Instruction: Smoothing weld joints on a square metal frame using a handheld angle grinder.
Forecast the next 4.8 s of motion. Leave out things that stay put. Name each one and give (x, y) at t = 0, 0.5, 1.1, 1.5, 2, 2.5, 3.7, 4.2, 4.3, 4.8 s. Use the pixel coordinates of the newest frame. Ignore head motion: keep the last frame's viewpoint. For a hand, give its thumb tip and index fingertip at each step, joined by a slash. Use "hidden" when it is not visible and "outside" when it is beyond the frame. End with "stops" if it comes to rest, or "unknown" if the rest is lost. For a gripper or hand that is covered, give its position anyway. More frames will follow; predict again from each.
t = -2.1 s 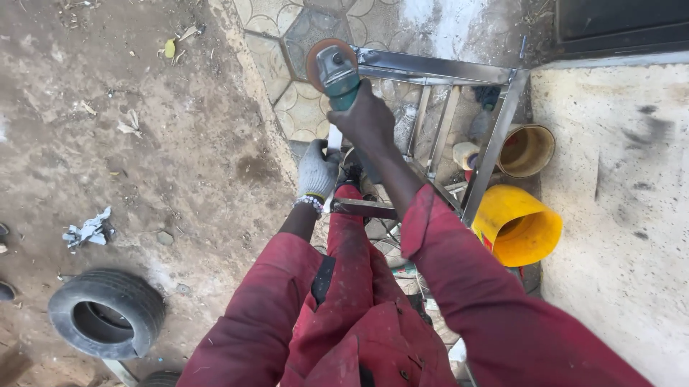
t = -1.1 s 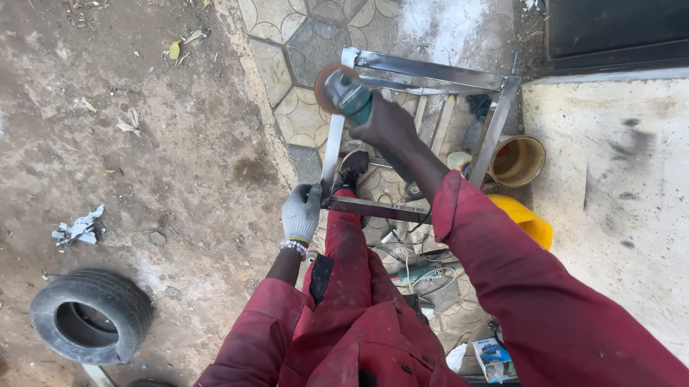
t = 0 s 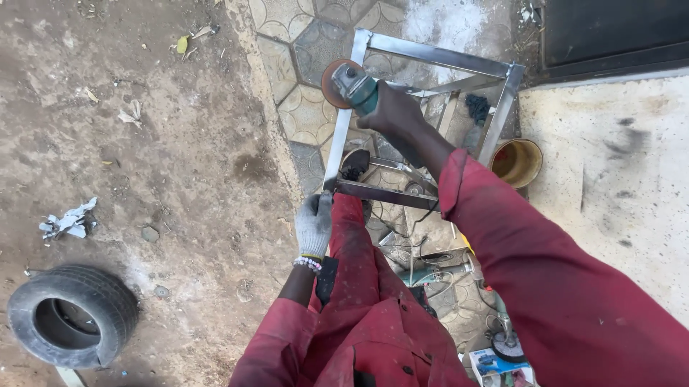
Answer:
teal angle grinder with brown disc: (371, 105) (380, 116) (378, 128) (362, 185) (361, 165) (362, 176) (369, 235) (356, 217) (351, 220) (347, 206)
left hand: (326, 193)/(330, 203) (316, 205)/(320, 213) (307, 210)/(311, 216) (302, 217)/(307, 223) (304, 222)/(310, 228) (306, 229)/(310, 234) (304, 236)/(308, 244) stops
right hand: (357, 127)/(372, 96) (351, 143)/(372, 114) (356, 146)/(376, 120) (339, 202)/(364, 179) (346, 184)/(366, 157) (341, 198)/(361, 165) (355, 245)/(375, 228) (341, 227)/(360, 209) (340, 230)/(357, 212) (333, 217)/(352, 199)

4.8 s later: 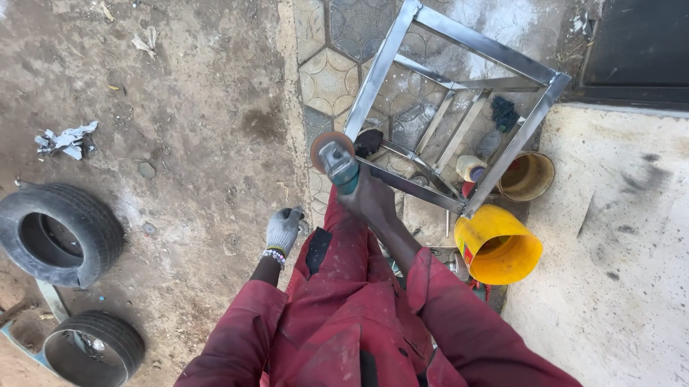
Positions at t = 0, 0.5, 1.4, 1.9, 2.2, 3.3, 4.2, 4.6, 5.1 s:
teal angle grinder with brown disc: (350, 183) (370, 145) (367, 176) (394, 97) (421, 51) (407, 64) (450, 114) (446, 136) (452, 142)
left hand: (301, 209)/(302, 216) (300, 206)/(302, 214) (306, 209)/(308, 218) (305, 208)/(307, 216) (302, 206)/(307, 215) (299, 195)/(300, 199) (359, 20)/(365, 14) (373, 9)/outside (389, 12)/(395, 4)
right hand: (334, 191)/(356, 176) (354, 153)/(378, 132) (349, 183)/(371, 167) (366, 109)/(393, 94) (397, 64)/(423, 41) (384, 66)/(414, 55) (421, 108)/(443, 102) (423, 129)/(436, 120) (428, 136)/(442, 127)

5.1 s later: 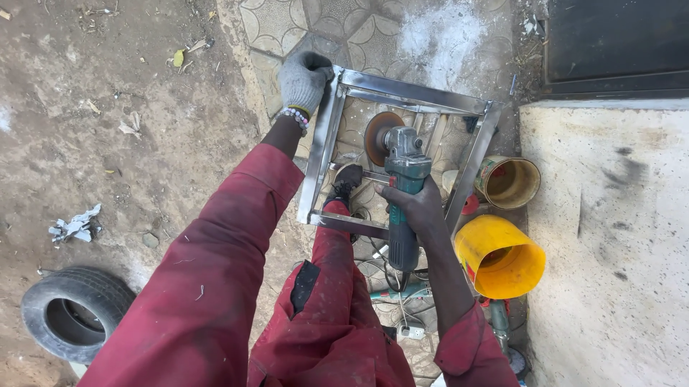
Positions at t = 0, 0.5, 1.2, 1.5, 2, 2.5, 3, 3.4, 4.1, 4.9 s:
teal angle grinder with brown disc: (405, 187) (406, 190) (405, 190) (380, 167) (361, 127) (360, 161) (374, 186) (367, 147) (350, 127) (351, 129)
left hand: (328, 72)/(332, 65) (329, 65)/(336, 62) (297, 75)/(297, 65) (284, 168)/(281, 161) (277, 216)/(279, 209) (340, 200)/(349, 198) (358, 206)/(365, 215) (397, 216)/(390, 207) (334, 196)/(337, 201) (319, 196)/(322, 205)
right hand: (378, 188)/(395, 173) (381, 190)/(398, 177) (380, 194)/(398, 180) (347, 177)/(378, 160) (327, 130)/(358, 114) (329, 158)/(354, 148) (343, 180)/(371, 172) (336, 150)/(375, 129) (324, 126)/(361, 108) (320, 125)/(356, 116)

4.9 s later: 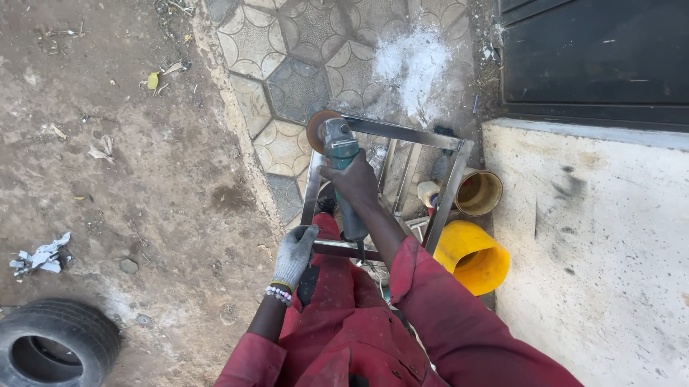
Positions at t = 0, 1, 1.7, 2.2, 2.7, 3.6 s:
teal angle grinder with brown disc: (344, 169) (337, 172) (326, 171) (341, 165) (356, 167) (326, 168)
left hand: (316, 227)/(318, 234) (299, 232)/(301, 239) (288, 233)/(290, 240) (285, 236)/(287, 242) (286, 247)/(288, 252) (280, 266)/(283, 271)
right hand: (317, 169)/(347, 156) (314, 168)/(344, 163) (305, 167)/(333, 161) (319, 163)/(346, 158) (331, 163)/(358, 160) (303, 164)/(321, 154)

